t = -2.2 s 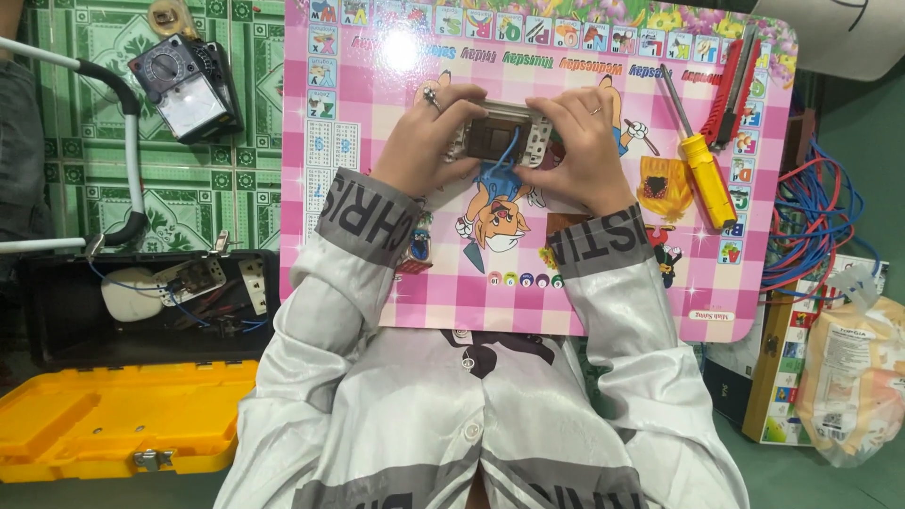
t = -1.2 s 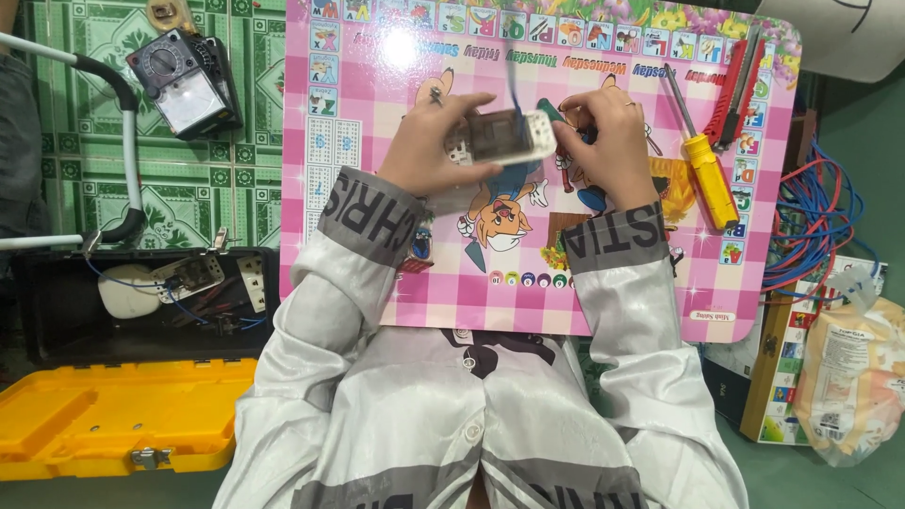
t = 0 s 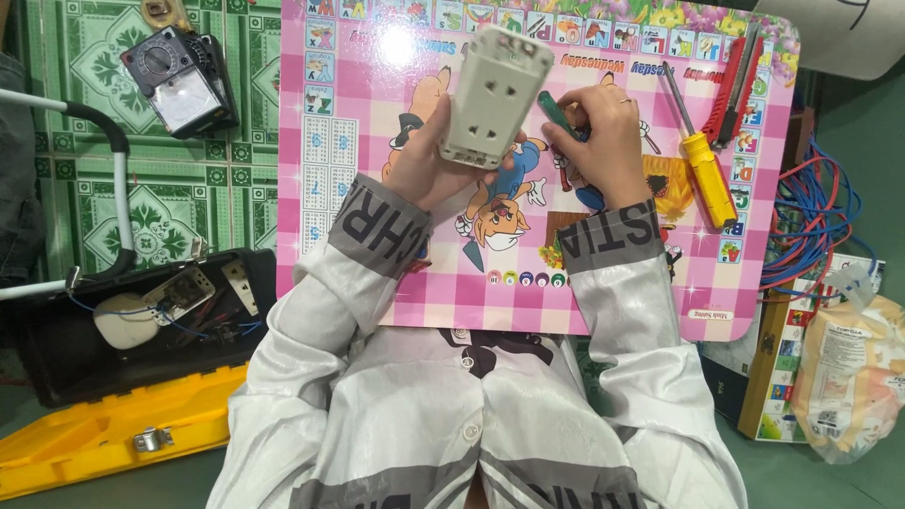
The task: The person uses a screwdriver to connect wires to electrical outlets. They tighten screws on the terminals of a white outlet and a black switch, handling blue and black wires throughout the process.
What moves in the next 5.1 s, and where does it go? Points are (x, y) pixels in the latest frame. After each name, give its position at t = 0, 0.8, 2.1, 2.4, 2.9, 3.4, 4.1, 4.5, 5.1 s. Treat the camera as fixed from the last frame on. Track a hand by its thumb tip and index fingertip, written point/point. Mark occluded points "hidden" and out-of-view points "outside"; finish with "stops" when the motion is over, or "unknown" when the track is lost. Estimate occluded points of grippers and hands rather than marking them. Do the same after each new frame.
white outlet with short blue wires: (493, 99) (519, 138) (498, 157) (493, 156) (495, 153) (492, 156) (497, 159) stops
green-handled screwdriver: (557, 116) (630, 94) (584, 143) (567, 140) (560, 144) (562, 149) (556, 153) (540, 152) (654, 101)
left hand: (446, 96)/(516, 105) (509, 180)/(502, 99) (484, 181)/(497, 127) (476, 188)/(495, 125) (478, 183)/(495, 128) (477, 175)/(496, 129) (480, 182)/(500, 131) (480, 190)/(498, 128) (482, 177)/(499, 130)
right hand: (547, 126)/(564, 108) (648, 92)/(652, 86) (594, 144)/(603, 132) (575, 143)/(588, 135) (572, 142)/(581, 136) (573, 149)/(586, 144) (555, 157)/(569, 149) (525, 156)/(545, 141) (675, 80)/(669, 74)

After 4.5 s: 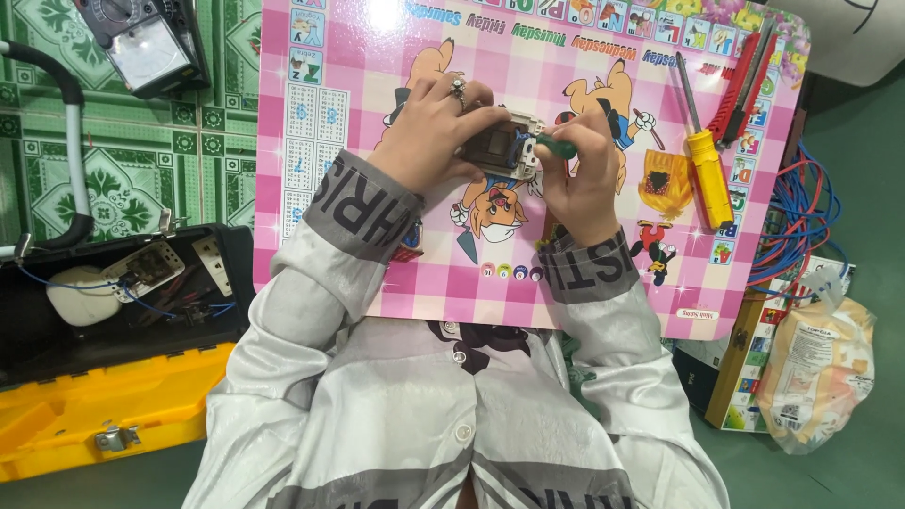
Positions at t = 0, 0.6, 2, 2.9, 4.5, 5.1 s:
white outlet with short blue wires: (499, 143) (508, 144) (26, 252) outside hidden hidden
green-handled screwdriver: (554, 146) (667, 96) (654, 111) (670, 107) (669, 114) (677, 108)
white outlet with long blue wire: (144, 269) (144, 269) hidden hidden (4, 303) (230, 192)
cream three-socket outlet: (213, 264) (213, 264) (213, 264) (213, 264) (159, 297) (190, 225)
left hand: (480, 180)/(505, 115) (485, 167)/(508, 118) outside outside/(37, 337) outside unknown
right hand: (538, 150)/(561, 134) (692, 75)/(685, 69) (679, 96)/(678, 82) (692, 90)/(717, 67) (693, 92)/(687, 96) (699, 84)/(705, 75)

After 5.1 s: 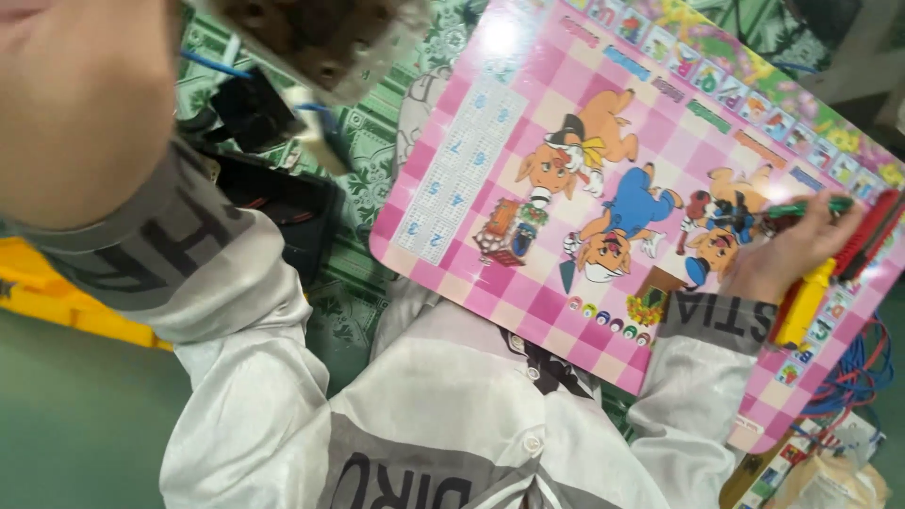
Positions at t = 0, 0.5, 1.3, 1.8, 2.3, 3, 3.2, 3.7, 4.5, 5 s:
green-handled screwdriver: (792, 209) (784, 195) (804, 195) (787, 205) (779, 203) (776, 201) (772, 204) (755, 199) (761, 197) (732, 190)
white outlet with long blue wire: (380, 123) (732, 94) (735, 155) (734, 157) (730, 165) (740, 169) (741, 168) (734, 160) (714, 167) (671, 196)
cream three-socket outlet: (321, 139) (461, 47) (507, 87) (509, 92) (511, 78) (535, 80) (538, 79) (529, 87) stops
right hand: (825, 194)/(831, 189) (820, 179)/(817, 179) (831, 180)/(833, 181) (839, 186)/(813, 188) (854, 181)/(808, 182) (836, 179)/(792, 184) (829, 181)/(791, 186) (816, 177)/(771, 185) (819, 176)/(790, 163) (766, 171)/(738, 173)

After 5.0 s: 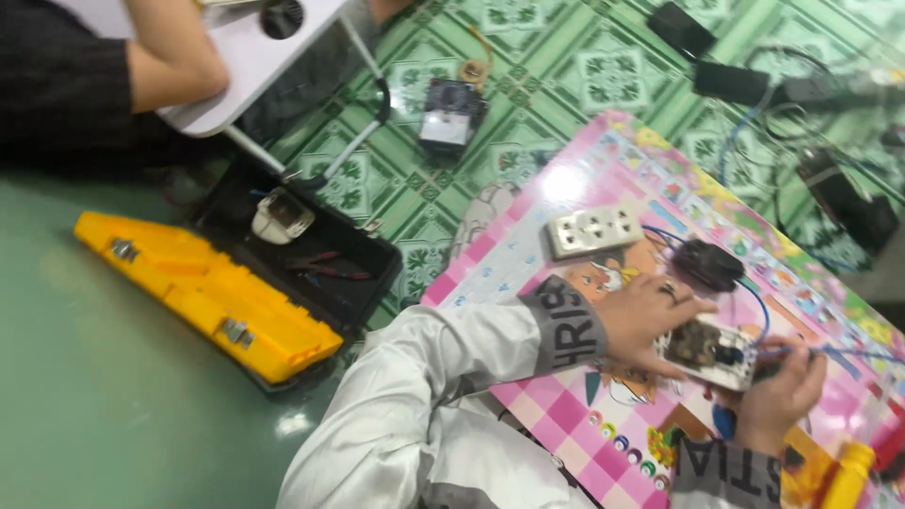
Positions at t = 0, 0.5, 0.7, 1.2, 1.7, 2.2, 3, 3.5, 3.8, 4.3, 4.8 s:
green-handled screwdriver: (771, 362) (726, 378) (729, 380) (739, 383) (835, 459) (823, 423) (771, 399) (752, 396) (737, 392) (714, 390) (718, 391)
white outlet with long blue wire: (710, 352) (660, 350) (650, 347) (645, 348) (664, 349) (655, 348) (657, 354) (653, 354) (669, 334) (665, 341) (652, 338)
cream three-socket outlet: (594, 229) (613, 225) (621, 223) (668, 214) (688, 213) stops
left hand: (688, 380)/(719, 308) (687, 250)/(683, 184) (666, 212)/(644, 156) (663, 204)/(680, 190) (633, 369)/(693, 319) (623, 365)/(679, 331) (625, 367)/(680, 340) (618, 363)/(675, 333) (645, 307)/(681, 281) (638, 387)/(701, 319) (625, 375)/(702, 317)
right hand: (803, 351)/(777, 347) (750, 358)/(720, 357) (733, 364)/(701, 359) (715, 373)/(710, 377) (899, 451)/(859, 446) (893, 438)/(857, 426) (821, 412)/(793, 401) (805, 401)/(778, 394) (778, 390)/(753, 390) (748, 388)/(734, 387) (743, 393)/(740, 396)

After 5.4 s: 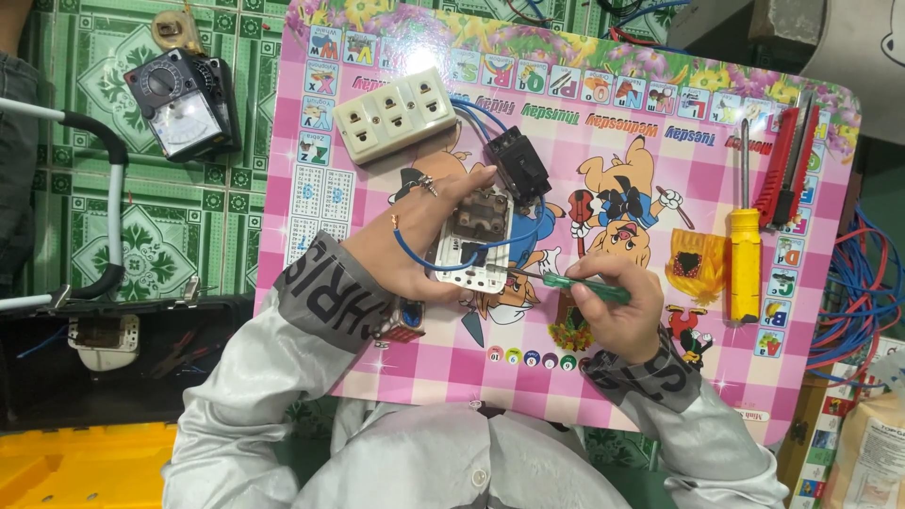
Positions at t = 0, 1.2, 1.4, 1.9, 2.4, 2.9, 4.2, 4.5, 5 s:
green-handled screwdriver: (568, 283) (577, 288) (566, 295) (550, 310) (568, 306) (578, 327) (567, 332) stops
white outlet with long blue wire: (477, 240) (476, 246) (473, 250) (463, 247) (457, 221) (488, 247) (488, 255) stops
left hand: (471, 300)/(494, 166) (468, 263)/(478, 164) (480, 280)/(441, 171) (495, 296)/(484, 198) (479, 253)/(410, 139) (503, 289)/(479, 189) (508, 299)/(477, 204) (511, 299)/(481, 208) (513, 300)/(478, 212)
right hand: (577, 281)/(576, 278) (590, 290)/(581, 286) (573, 301)/(568, 294) (550, 324)/(551, 314) (570, 323)/(568, 311) (582, 336)/(584, 330) (571, 347)/(572, 337) (574, 355)/(578, 344) (570, 354)/(569, 343)

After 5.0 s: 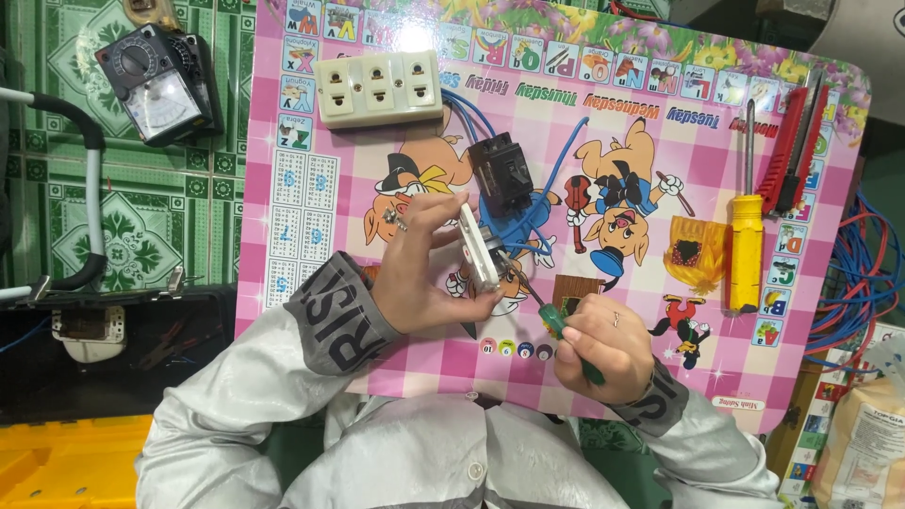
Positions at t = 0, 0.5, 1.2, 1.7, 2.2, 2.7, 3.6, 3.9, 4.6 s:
green-handled screwdriver: (561, 329) (545, 326) (561, 284) (566, 295) (568, 291) (574, 295) (569, 305) (566, 304) (561, 306)
white outlet with long blue wire: (479, 247) (466, 242) (470, 231) (479, 244) (480, 243) (478, 244) (477, 250) stops
left hand: (505, 291)/(468, 198) (492, 282)/(459, 192) (490, 281)/(456, 178) (503, 294)/(462, 188) (500, 288)/(461, 196) (499, 286)/(458, 197) (500, 288)/(456, 204) (501, 283)/(455, 211) (500, 287)/(457, 216)
right hand: (564, 346)/(563, 336) (537, 345)/(539, 334) (565, 295)/(558, 276) (547, 295)/(557, 286) (562, 294)/(555, 280) (563, 293)/(564, 281) (552, 301)/(555, 292) (551, 304)/(548, 296) (552, 313)/(559, 287)

